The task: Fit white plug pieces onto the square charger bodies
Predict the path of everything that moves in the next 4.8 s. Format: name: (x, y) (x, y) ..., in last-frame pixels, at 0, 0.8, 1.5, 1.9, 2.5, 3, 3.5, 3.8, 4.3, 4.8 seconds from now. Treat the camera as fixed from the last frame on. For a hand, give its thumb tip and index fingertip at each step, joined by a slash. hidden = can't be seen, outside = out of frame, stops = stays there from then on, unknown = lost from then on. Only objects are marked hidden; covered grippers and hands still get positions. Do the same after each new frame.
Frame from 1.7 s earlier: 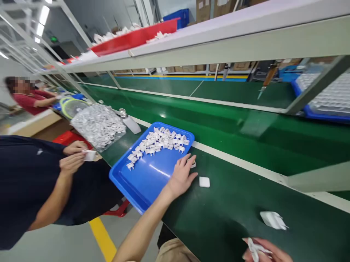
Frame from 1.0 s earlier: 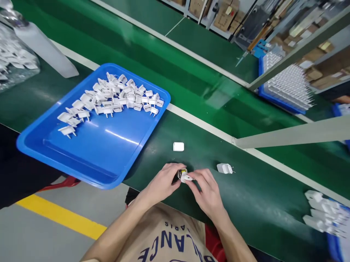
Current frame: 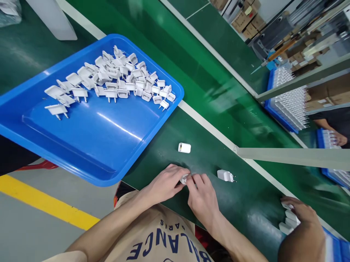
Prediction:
square white charger body: (183, 180) (215, 165) stops
white two-pin plug piece: (185, 179) (221, 167) stops
square white charger body: (184, 148) (184, 148) (184, 148) (186, 163) (183, 165) (186, 172) stops
white two-pin plug piece: (57, 110) (52, 95) (213, 191) (209, 182) (210, 182) (208, 180) (198, 177) (196, 176) (191, 175) (190, 173)
left hand: (181, 180)/(191, 175) (79, 115)/(73, 100) (190, 158)/(196, 144) (183, 162)/(186, 159) (183, 168)/(187, 163) (190, 177)/(181, 174) (185, 175)/(189, 170) stops
right hand: (193, 182)/(184, 182) (220, 191)/(220, 180) (216, 190)/(211, 188) (210, 185)/(206, 178) (210, 182)/(208, 178) (209, 181)/(207, 178) (198, 179)/(195, 175) (196, 177)/(192, 175) (193, 176)/(191, 173) (194, 176)/(188, 177)

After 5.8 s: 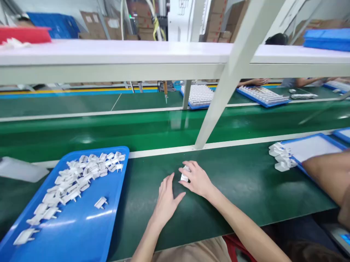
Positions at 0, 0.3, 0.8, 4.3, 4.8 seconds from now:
assembled white charger: (187, 170) (213, 163) hidden hidden hidden
square white charger body: (184, 177) (212, 168) hidden hidden hidden
white two-pin plug piece: (185, 175) (214, 167) hidden hidden hidden
right hand: (180, 181)/(179, 170) (208, 168)/(208, 164) (253, 155)/(256, 152) (251, 155)/(251, 151) (250, 152)/(250, 148)

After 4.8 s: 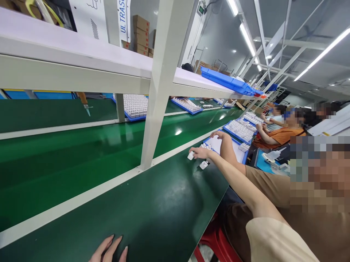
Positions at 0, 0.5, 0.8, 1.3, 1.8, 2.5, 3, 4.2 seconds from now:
white two-pin plug piece: hidden hidden hidden hidden hidden outside (128, 260) outside
right hand: (189, 156)/(189, 153) (169, 206)/(165, 199) (123, 260)/(116, 251) (92, 257)/(90, 251) outside outside (129, 260)/(130, 257) outside

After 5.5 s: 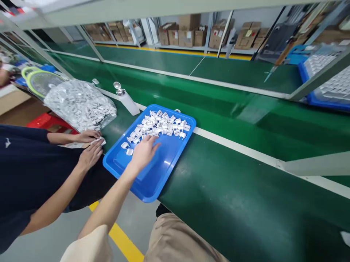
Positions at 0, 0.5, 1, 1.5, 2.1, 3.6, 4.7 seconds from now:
square white charger body: (178, 111) (185, 134) (194, 161) (204, 192) (212, 182) (207, 183) (208, 182)
white two-pin plug piece: hidden hidden hidden (184, 130) (239, 200) (212, 187) (212, 185)
left hand: (158, 144)/(158, 140) (196, 110)/(194, 105) (225, 152)/(225, 150) (206, 197)/(205, 184) (218, 185)/(213, 181) (210, 184)/(213, 179) (211, 184)/(214, 180)

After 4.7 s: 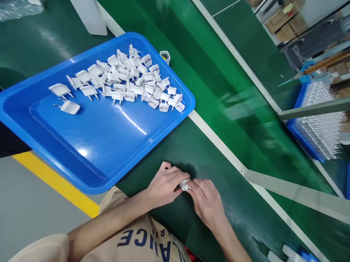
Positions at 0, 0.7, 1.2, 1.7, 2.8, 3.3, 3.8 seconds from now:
square white charger body: (185, 185) (183, 184) (225, 199) (257, 211) stops
white two-pin plug piece: (187, 186) (184, 184) (229, 203) (267, 219) stops
square white charger body: (165, 57) (165, 57) (165, 57) (165, 57) (200, 191) (199, 199) (200, 199)
white two-pin plug piece: hidden hidden hidden (160, 121) (225, 200) (207, 206) (203, 202)
left hand: (185, 182)/(190, 179) (185, 183)/(190, 178) (132, 118)/(132, 107) (157, 129)/(155, 130) (205, 198)/(201, 185) (200, 196)/(193, 194) (202, 201)/(197, 194)

